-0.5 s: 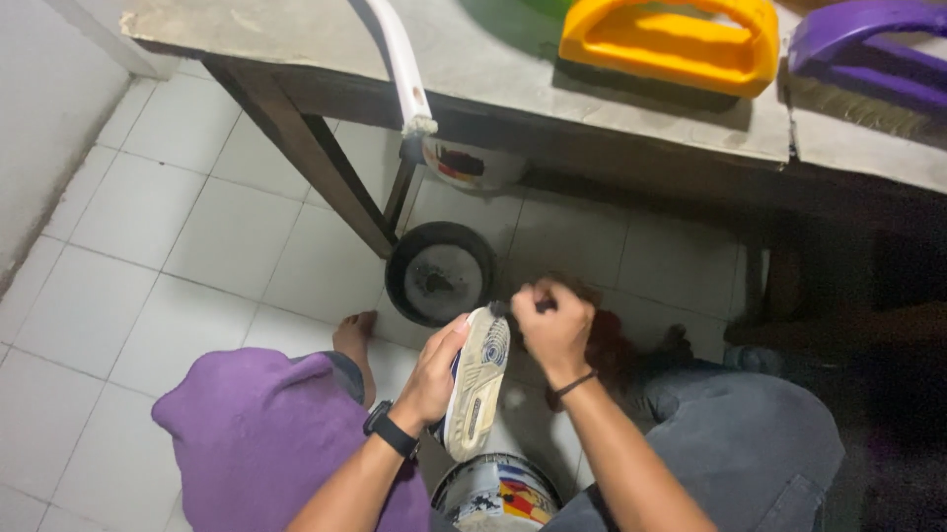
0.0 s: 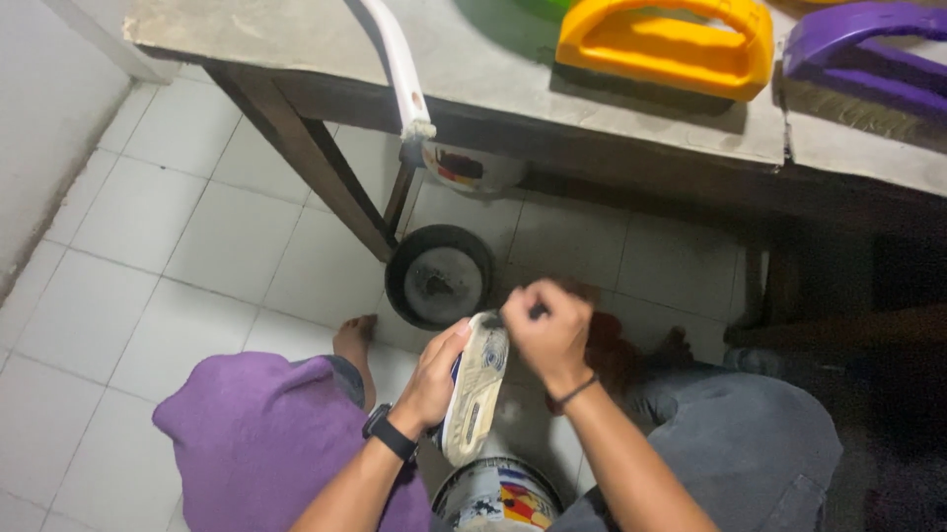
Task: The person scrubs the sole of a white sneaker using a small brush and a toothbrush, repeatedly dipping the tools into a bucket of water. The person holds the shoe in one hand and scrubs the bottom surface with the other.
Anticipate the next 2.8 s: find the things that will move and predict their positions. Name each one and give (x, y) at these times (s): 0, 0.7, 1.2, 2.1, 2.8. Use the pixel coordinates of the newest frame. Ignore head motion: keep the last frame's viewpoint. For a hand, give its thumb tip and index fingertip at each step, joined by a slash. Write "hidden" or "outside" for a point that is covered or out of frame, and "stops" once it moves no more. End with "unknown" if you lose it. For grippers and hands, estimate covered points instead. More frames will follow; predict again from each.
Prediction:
white sneaker: (473, 386) (466, 371) (456, 354) (467, 373) (471, 396)
small black brush: (515, 316) (514, 325) (494, 378) (507, 340) (505, 337)
left hand: (471, 323)/(491, 319) (453, 317)/(480, 320) (435, 300)/(465, 303) (448, 318)/(477, 323) (462, 332)/(480, 324)
right hand: (512, 299)/(524, 318) (516, 315)/(521, 327) (494, 351)/(508, 370) (506, 320)/(519, 342) (510, 302)/(519, 324)

